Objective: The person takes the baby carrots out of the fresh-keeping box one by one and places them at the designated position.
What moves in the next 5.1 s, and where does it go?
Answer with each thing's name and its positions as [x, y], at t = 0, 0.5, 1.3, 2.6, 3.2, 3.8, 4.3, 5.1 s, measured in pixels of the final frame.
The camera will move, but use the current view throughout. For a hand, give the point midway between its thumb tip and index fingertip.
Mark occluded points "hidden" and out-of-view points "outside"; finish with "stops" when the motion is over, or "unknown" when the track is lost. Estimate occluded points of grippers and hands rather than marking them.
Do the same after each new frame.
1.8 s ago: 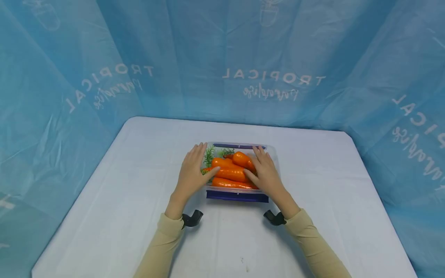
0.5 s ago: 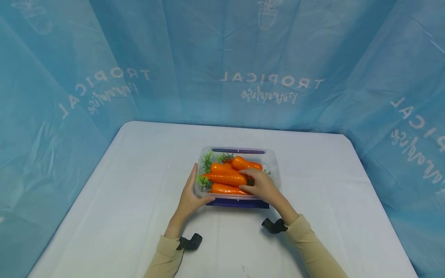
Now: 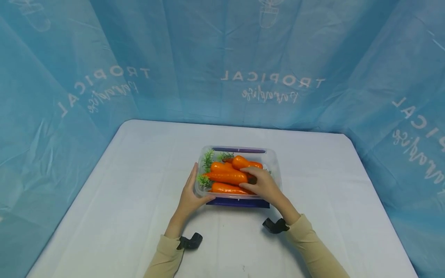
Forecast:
orange carrot with green top: [227, 177] [232, 171] [258, 162] [291, 163] [288, 172] [285, 177] [285, 179] [288, 182]
right hand: [235, 177] [240, 171] [266, 168] [293, 171] [288, 178] [284, 182] [284, 185] [288, 174]

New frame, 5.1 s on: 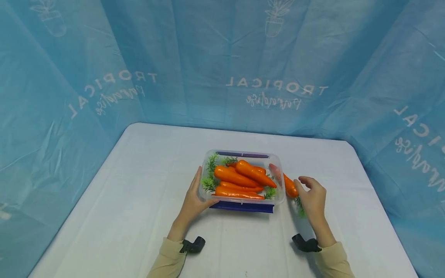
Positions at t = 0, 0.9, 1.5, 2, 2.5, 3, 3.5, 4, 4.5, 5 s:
orange carrot with green top: [254, 173] [254, 173] [253, 172] [253, 173] [253, 175] [253, 174] [252, 173] [256, 169] [270, 162] [287, 159]
right hand: [291, 178] [258, 169] [252, 172] [252, 174] [251, 180] [251, 179] [251, 176] [255, 174] [270, 167] [287, 165]

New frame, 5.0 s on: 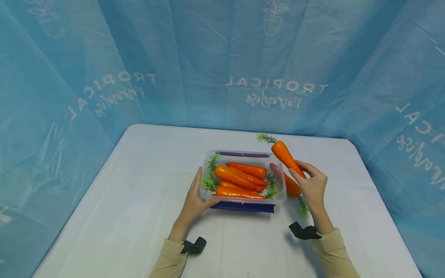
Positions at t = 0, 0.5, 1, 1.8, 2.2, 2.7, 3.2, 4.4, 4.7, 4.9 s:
orange carrot with green top: [287, 158] [294, 162] [293, 166] [290, 171] [291, 173] [291, 175] stops
right hand: [287, 165] [293, 166] [292, 170] [288, 174] [288, 176] [288, 178] [291, 170] [252, 166] [245, 165] [240, 167]

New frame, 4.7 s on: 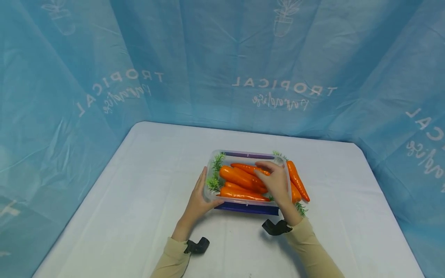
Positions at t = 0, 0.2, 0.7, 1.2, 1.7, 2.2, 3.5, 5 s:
orange carrot with green top: [240, 178] [240, 178] [240, 178] [240, 177] [239, 179] [239, 176] [251, 171] [307, 162]
right hand: [250, 166] [246, 168] [242, 173] [240, 177] [239, 182] [239, 179] [252, 175] [307, 170]

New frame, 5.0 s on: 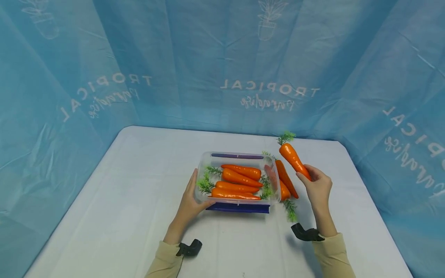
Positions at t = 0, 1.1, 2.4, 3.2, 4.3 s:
orange carrot with green top: [294, 160] [295, 171] [293, 178] stops
right hand: [295, 168] [294, 178] [293, 176] [243, 177] [231, 194]

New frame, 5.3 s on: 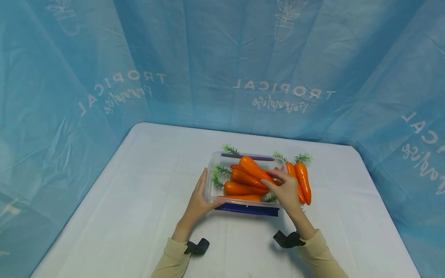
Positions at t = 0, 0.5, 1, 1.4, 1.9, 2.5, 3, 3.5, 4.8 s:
orange carrot with green top: [257, 171] [294, 163] [314, 170] [317, 176] [317, 178] [315, 181] stops
right hand: [258, 175] [294, 169] [311, 175] [314, 179] [313, 181] [310, 183] [310, 176] [276, 169] [248, 193]

